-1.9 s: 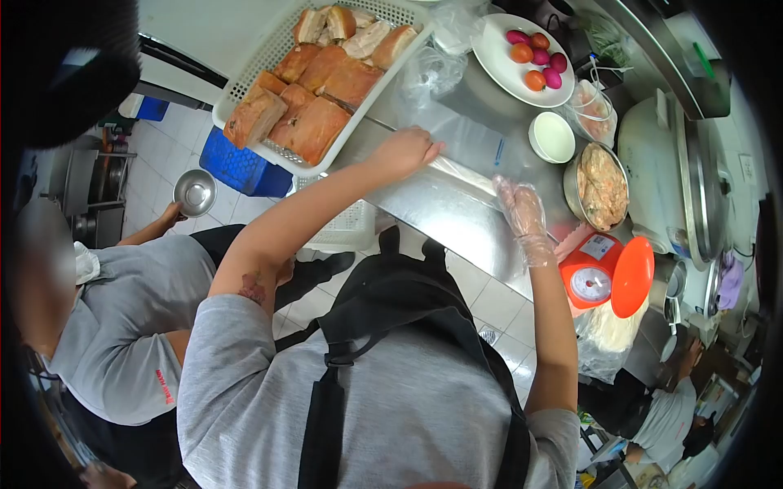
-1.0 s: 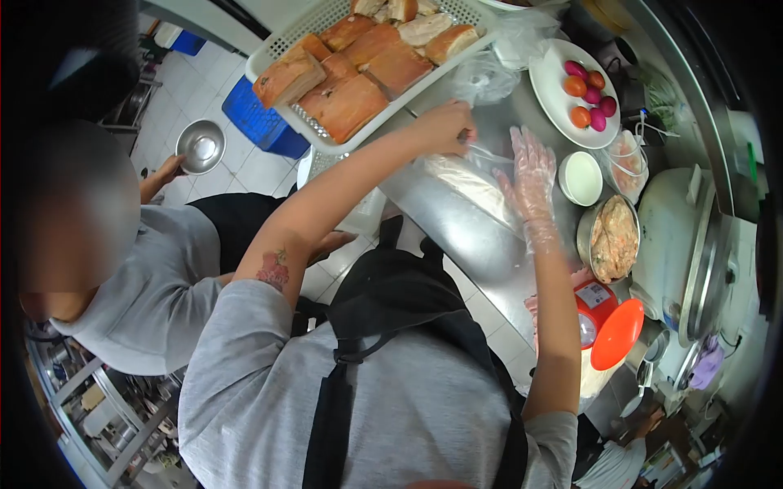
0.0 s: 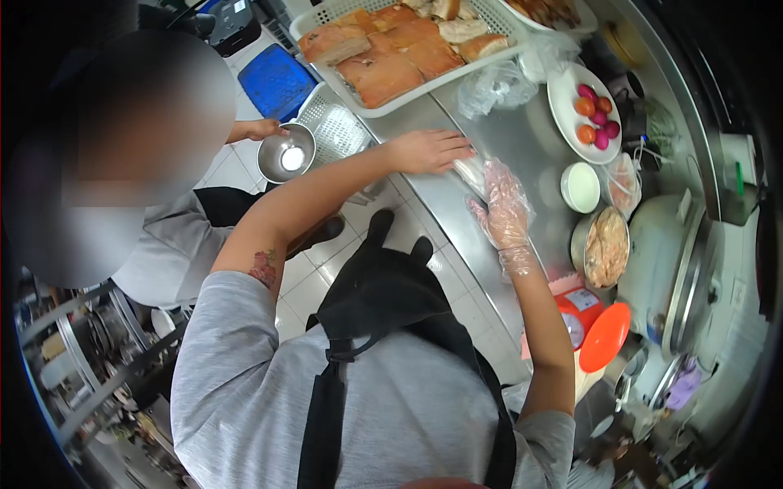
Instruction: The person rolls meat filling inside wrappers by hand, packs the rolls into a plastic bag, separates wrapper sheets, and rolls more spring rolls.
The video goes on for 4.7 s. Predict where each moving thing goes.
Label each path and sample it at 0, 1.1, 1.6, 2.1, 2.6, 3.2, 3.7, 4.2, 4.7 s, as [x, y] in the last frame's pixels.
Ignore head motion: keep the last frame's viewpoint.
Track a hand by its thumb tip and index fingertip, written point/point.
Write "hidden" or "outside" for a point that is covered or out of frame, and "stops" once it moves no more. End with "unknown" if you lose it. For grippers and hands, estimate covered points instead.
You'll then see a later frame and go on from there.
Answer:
clear zip bag of spring rolls: [472, 175] [418, 130] [434, 115] [440, 110] stops
crumpled empty plastic bag: [495, 88] [495, 88] [529, 104] [529, 194] [360, 297] [283, 407] [202, 379] hidden hidden
left hand: [449, 164]/[471, 153] [390, 137]/[372, 134] [397, 125]/[379, 124] [490, 205]/[481, 167] [354, 290]/[357, 281] [279, 406]/[274, 399] outside outside outside
right hand: [475, 199]/[489, 163] [433, 95]/[440, 91] [530, 99]/[531, 95] [563, 211]/[547, 191] [371, 306]/[356, 293] [270, 415]/[255, 408] [203, 388]/[200, 378] [241, 414]/[239, 408] [316, 418]/[314, 416]

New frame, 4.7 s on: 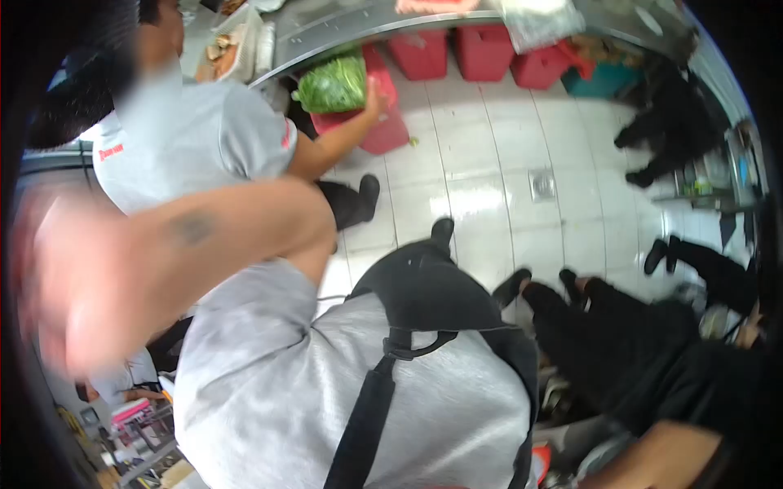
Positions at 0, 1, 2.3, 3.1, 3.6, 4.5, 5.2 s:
bag of green beans: [333, 86] [333, 86] [333, 86] [333, 86] [333, 86] [333, 86] [213, 58]
left hand: [147, 100]/[145, 87] [477, 23]/[478, 28] outside outside outside [242, 11]/[233, 17] [171, 70]/[180, 75]
right hand: [510, 319]/[510, 323] [529, 73]/[529, 86] outside [552, 4]/outside outside outside outside

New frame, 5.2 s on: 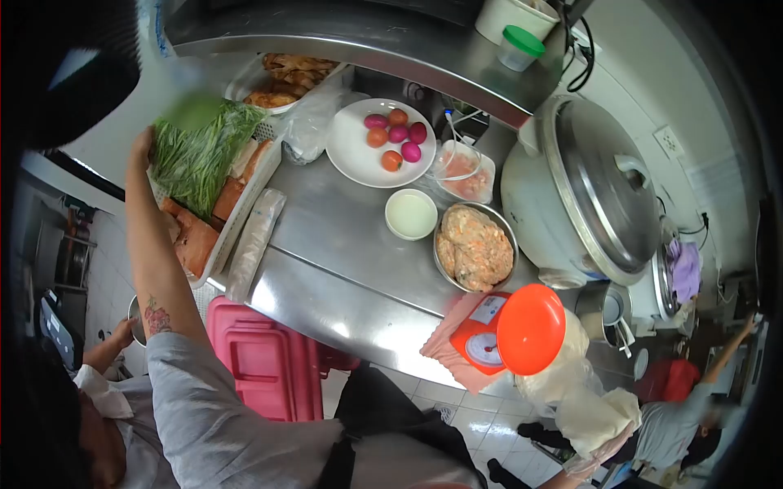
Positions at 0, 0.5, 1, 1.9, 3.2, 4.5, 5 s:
round white wrapper sheet: [597, 418] [574, 439] [585, 445] outside [596, 389] [527, 465] [420, 422]
bag of green beans: [202, 153] [211, 147] [244, 166] [610, 379] stops
left hand: [152, 121]/[162, 131] [177, 115]/[174, 125] [216, 55]/[213, 34] [612, 351]/[618, 349] [578, 405]/[584, 394] [563, 465]/[568, 455] [445, 450]/[446, 435]
right hand: [620, 420]/[620, 417] [603, 434]/[605, 424] [609, 459]/[609, 445] outside/[545, 485] [588, 403]/[586, 391] [570, 464]/[606, 407] [438, 454]/[454, 423]

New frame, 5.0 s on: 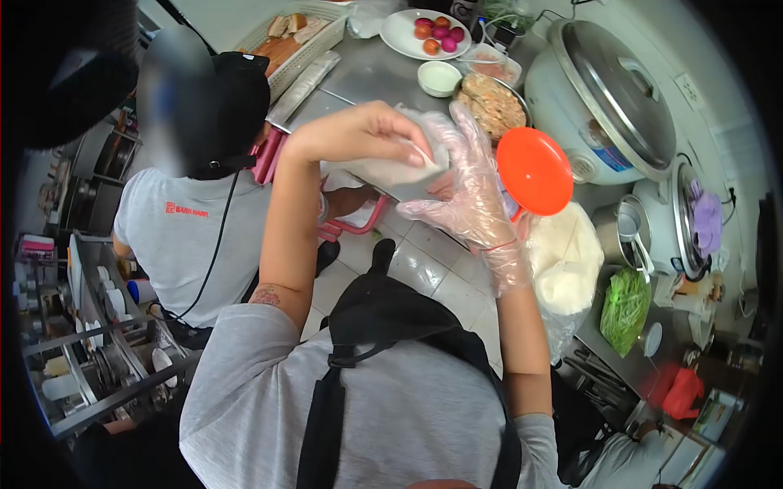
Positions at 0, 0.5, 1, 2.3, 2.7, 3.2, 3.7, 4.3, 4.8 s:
round white wrapper sheet: [401, 156] [395, 164] [393, 160] [373, 132] stops
portion of meat filling: hidden hidden hidden hidden [479, 82] [486, 90] [524, 93] [538, 157] [534, 170]
left hand: [417, 163]/[422, 161] [384, 143]/[388, 119] [314, 117]/[317, 117] [411, 169]/[413, 146] [358, 220]/[357, 198] [361, 242]/[354, 221] [364, 260]/[360, 241] [350, 277]/[354, 260] [335, 296]/[337, 280]
right hand: [411, 187]/[432, 145] [394, 142]/[406, 122] [434, 146]/[441, 134] [475, 95]/[471, 75] [475, 89]/[474, 69] [484, 94]/[484, 85] [512, 79]/[516, 67] [531, 169]/[535, 145] [536, 166]/[543, 147]

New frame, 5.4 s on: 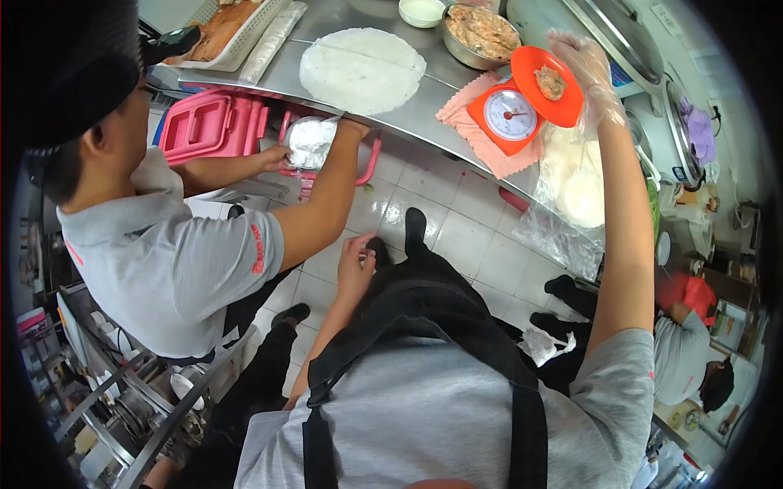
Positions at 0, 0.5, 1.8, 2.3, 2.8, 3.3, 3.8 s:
left hand: [371, 253]/[372, 235] [369, 253]/[368, 235] [363, 242]/[361, 224] [356, 252]/[354, 235] [350, 262]/[347, 243] [346, 268]/[342, 251] [356, 240]/[353, 223]
right hand: [556, 46]/[550, 38] [480, 29]/[487, 15] [483, 14]/[487, 11] [534, 21]/[528, 9] [552, 21]/[545, 20] [490, 15]/[493, 14] [564, 50]/[559, 48]

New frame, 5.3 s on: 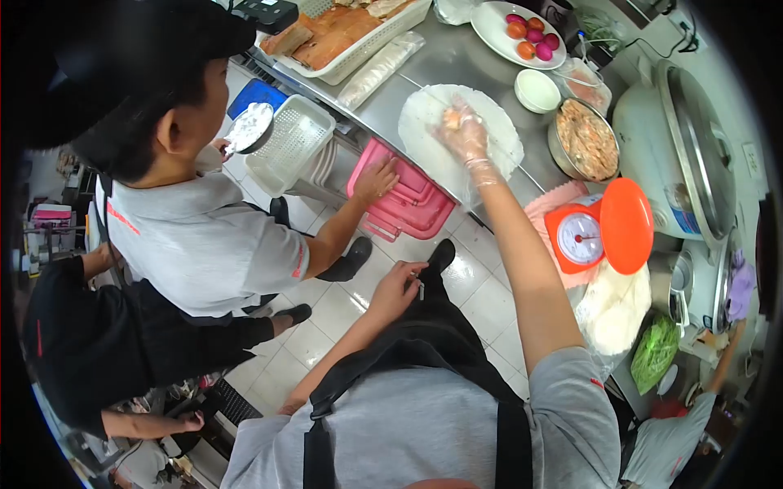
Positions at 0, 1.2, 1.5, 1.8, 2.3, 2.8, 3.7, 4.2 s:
left hand: [416, 282]/[424, 264] [435, 118]/[441, 103] [433, 112]/[441, 101] [431, 114]/[439, 105] stops
right hand: [436, 123]/[457, 97] [432, 118]/[439, 116] [441, 107]/[449, 104] [444, 119]/[449, 116] [434, 115]/[441, 106] [449, 137]/[464, 126] [433, 118]/[444, 109] [457, 137]/[463, 122]

